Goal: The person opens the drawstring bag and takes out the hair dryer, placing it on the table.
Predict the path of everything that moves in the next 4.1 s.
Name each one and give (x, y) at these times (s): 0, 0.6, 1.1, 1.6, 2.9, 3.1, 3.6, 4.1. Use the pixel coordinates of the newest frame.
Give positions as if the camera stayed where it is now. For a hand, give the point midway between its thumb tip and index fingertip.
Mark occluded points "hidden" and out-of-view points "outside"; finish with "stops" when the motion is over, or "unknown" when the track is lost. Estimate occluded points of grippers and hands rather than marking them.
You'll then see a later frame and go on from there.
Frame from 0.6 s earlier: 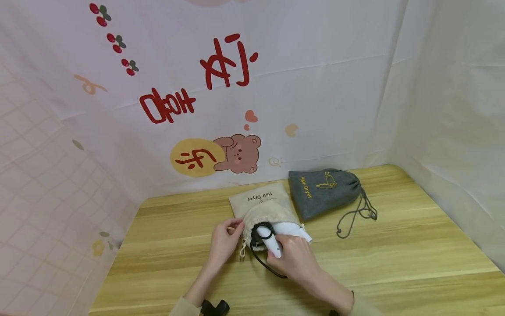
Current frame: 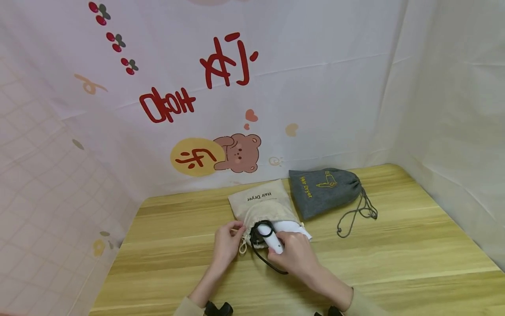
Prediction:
white hair dryer with black cord: (277, 234) (275, 228) (275, 226) (274, 225) (277, 238) (278, 238) (273, 248) (266, 258)
left hand: (246, 228) (245, 228) (246, 231) (248, 233) (238, 219) (237, 217) (233, 219) (231, 226)
right hand: (276, 250) (277, 242) (275, 238) (276, 237) (280, 257) (283, 260) (283, 271) (278, 283)

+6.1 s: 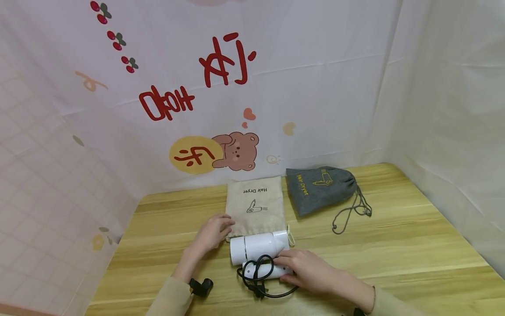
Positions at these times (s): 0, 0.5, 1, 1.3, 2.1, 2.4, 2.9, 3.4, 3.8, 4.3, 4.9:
dark gray drawstring bag: (319, 188) (319, 188) (319, 188) (319, 188) (319, 188) (319, 188) (319, 189) (320, 189) (319, 191) (323, 197) (325, 198)
left hand: (233, 228) (230, 215) (237, 223) (244, 225) (277, 228) (289, 231) (298, 227) (304, 223) (311, 222) (330, 225) (336, 230)
right hand: (277, 273) (280, 270) (301, 250) (318, 233) (349, 192) (350, 184) (345, 183) (349, 192) (348, 202) (340, 211) (351, 214)

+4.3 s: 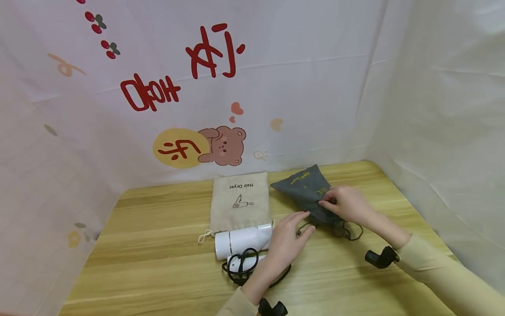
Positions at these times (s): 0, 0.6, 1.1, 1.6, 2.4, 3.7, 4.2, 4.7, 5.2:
right hand: (324, 207) (334, 209) (326, 214) (322, 216) (322, 222) (315, 222) (317, 221) (314, 218) (311, 218)

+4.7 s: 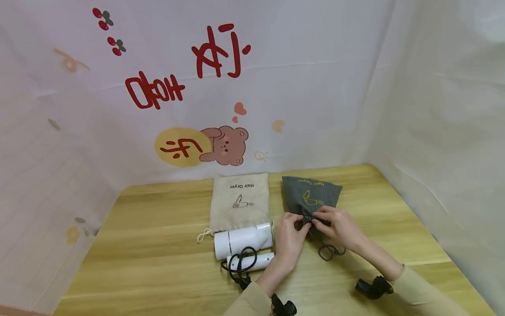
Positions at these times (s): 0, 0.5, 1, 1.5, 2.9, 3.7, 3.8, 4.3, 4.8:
right hand: (314, 220) (312, 220) (319, 217) (317, 220) (318, 208) (325, 207) (326, 205) (326, 206) (333, 196)

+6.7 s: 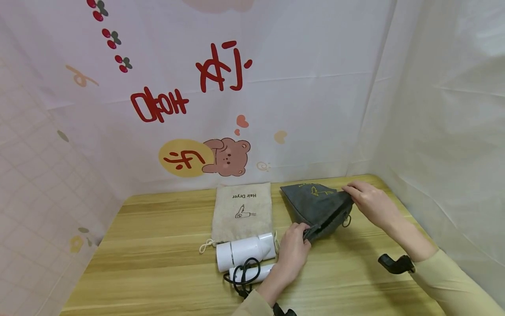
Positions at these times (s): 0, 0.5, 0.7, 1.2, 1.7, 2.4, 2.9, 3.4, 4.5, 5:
black hair dryer: hidden hidden hidden hidden hidden hidden (338, 233) (338, 233) (324, 218) (329, 220)
left hand: (309, 237) (310, 240) (311, 241) (312, 242) (312, 232) (313, 216) (315, 212) (316, 215) (302, 207) (307, 212)
right hand: (349, 193) (347, 198) (345, 204) (340, 216) (346, 220) (341, 235) (333, 234) (333, 231) (327, 214) (328, 218)

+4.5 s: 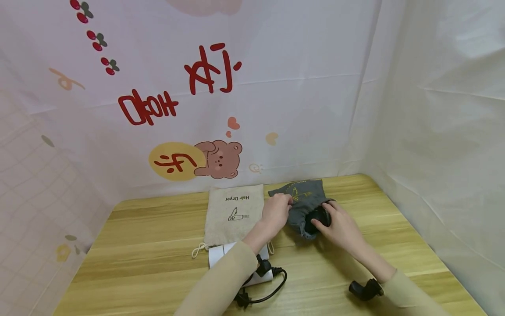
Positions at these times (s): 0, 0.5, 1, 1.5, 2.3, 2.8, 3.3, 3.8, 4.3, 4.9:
black hair dryer: (316, 218) (321, 220) (318, 219) (316, 219) (322, 228) (323, 230) (324, 231) (323, 227) (324, 227) (327, 231)
left hand: (294, 207) (300, 213) (298, 212) (299, 212) (297, 213) (296, 221) (293, 217) (291, 210) (299, 213) (297, 213)
right hand: (320, 214) (321, 218) (318, 218) (317, 218) (327, 227) (325, 231) (325, 231) (327, 228) (324, 227) (328, 230)

